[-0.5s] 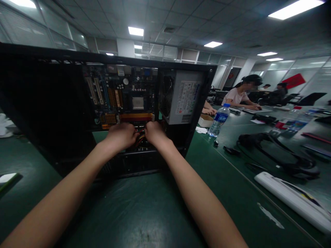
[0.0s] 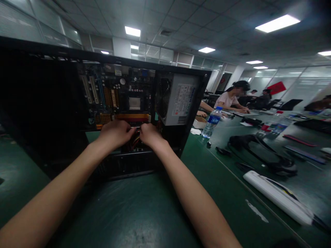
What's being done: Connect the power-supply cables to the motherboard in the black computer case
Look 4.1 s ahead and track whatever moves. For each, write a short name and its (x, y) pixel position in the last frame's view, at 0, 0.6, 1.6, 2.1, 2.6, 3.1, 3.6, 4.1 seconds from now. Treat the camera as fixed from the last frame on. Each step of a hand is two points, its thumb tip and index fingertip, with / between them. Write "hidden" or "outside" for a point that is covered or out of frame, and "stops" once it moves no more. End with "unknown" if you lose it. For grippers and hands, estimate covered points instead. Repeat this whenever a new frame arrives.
multicolored power-supply cable bundle with black connectors: (136, 138) (134, 138) (134, 138) (133, 137) (134, 138) (133, 141) (130, 144) (131, 145)
left hand: (135, 129)/(129, 134) (128, 130)/(128, 133) (127, 133)/(128, 134) unknown
right hand: (142, 132)/(141, 133) (143, 133)/(140, 133) (143, 133)/(141, 133) (143, 132)/(141, 132) (143, 132)/(141, 132) (132, 127)/(133, 129) (132, 126)/(130, 128) (131, 126)/(127, 128)

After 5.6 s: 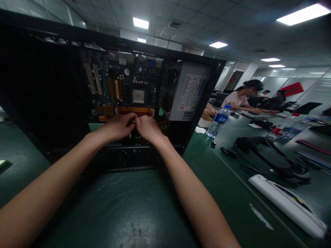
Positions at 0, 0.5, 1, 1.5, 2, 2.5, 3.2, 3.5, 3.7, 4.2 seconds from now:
multicolored power-supply cable bundle with black connectors: (136, 133) (137, 136) (129, 121) (121, 112) (137, 145) (146, 122) (146, 115) (139, 114) (142, 115) (142, 114)
left hand: (135, 125)/(139, 122) (131, 135)/(133, 134) (123, 108)/(119, 112) unknown
right hand: (137, 119)/(136, 125) (143, 102)/(141, 117) (141, 102)/(138, 116) (135, 106)/(140, 119) (120, 146)/(139, 134) (121, 107)/(134, 110) (126, 69)/(143, 95) (121, 86)/(137, 107) (122, 84)/(137, 105) (124, 81)/(128, 90)

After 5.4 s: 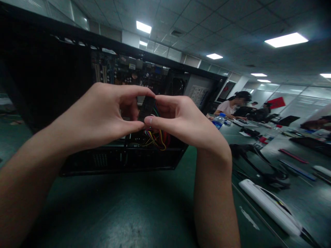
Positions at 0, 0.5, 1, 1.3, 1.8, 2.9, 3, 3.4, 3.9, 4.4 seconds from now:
multicolored power-supply cable bundle with black connectors: (154, 121) (149, 120) (148, 122) (147, 121) (151, 131) (150, 132) (149, 133) (148, 134) (146, 136) (136, 130)
left hand: (147, 121)/(154, 97) (142, 120)/(150, 99) (144, 122)/(152, 108) (142, 118)/(147, 105) (143, 129)/(150, 118) (138, 126)/(144, 115) (136, 124)/(142, 113) (139, 124)/(142, 111) (136, 123)/(141, 114) (128, 123)/(131, 114)
right hand: (137, 123)/(138, 116) (134, 122)/(133, 112) (137, 124)/(132, 116) (138, 120)/(128, 111) (146, 122)/(134, 122) (141, 120)/(132, 119) (141, 120)/(132, 120) (142, 122)/(128, 114) (139, 125)/(130, 101) (138, 117)/(120, 103)

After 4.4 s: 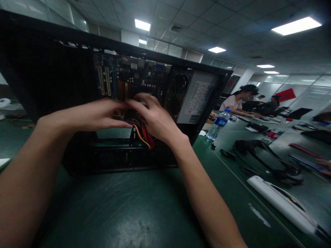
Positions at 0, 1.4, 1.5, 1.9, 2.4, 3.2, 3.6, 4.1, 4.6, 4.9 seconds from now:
left hand: (133, 123)/(135, 114) (138, 123)/(141, 121) (138, 122)/(141, 119) (137, 122)/(133, 125) (136, 128)/(131, 135) (138, 129)/(135, 135) stops
right hand: (142, 116)/(125, 103) (147, 123)/(144, 123) (147, 123)/(143, 123) (146, 125)/(142, 125) (146, 124)/(143, 125) (147, 126)/(144, 125) stops

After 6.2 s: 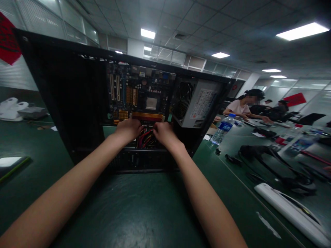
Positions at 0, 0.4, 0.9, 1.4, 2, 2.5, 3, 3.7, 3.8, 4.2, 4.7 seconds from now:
left hand: (143, 127)/(138, 130) (143, 127)/(138, 130) (143, 127)/(139, 130) (143, 127)/(138, 130) (145, 128)/(138, 131) (142, 130)/(144, 128) (141, 134)/(148, 131) (147, 147)/(146, 148) (146, 146)/(143, 149) (143, 146)/(147, 148) (139, 143)/(147, 142)
right hand: (154, 129)/(153, 130) (155, 129)/(154, 131) (155, 130)/(154, 131) (157, 130)/(154, 131) (150, 125)/(150, 126) (145, 129)/(143, 131) (145, 131)/(142, 132) (149, 151)/(149, 150) (149, 146)/(149, 145) (151, 152)/(151, 153) (151, 150)/(151, 153)

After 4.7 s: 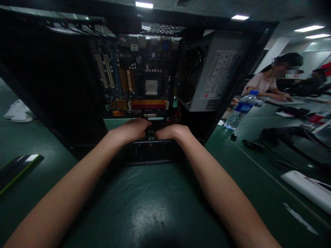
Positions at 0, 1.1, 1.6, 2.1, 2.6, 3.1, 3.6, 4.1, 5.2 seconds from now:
multicolored power-supply cable bundle with black connectors: (153, 130) (150, 128) (153, 126) (152, 127) (152, 127) (150, 126) (152, 125) (156, 122) (148, 125)
left hand: (141, 134)/(151, 133) (145, 127)/(150, 126) (155, 111)/(151, 122) (157, 112)/(148, 125) (154, 110)/(147, 122) (145, 92)/(147, 112) (156, 111)/(155, 119) (135, 116)/(138, 118) (143, 119)/(147, 114)
right hand: (155, 141)/(156, 143) (151, 138)/(145, 136) (157, 105)/(154, 103) (155, 99)/(151, 101) (151, 103)/(150, 103) (150, 103)/(148, 104) (157, 100)/(151, 105) (162, 100)/(157, 102) (146, 111)/(149, 117)

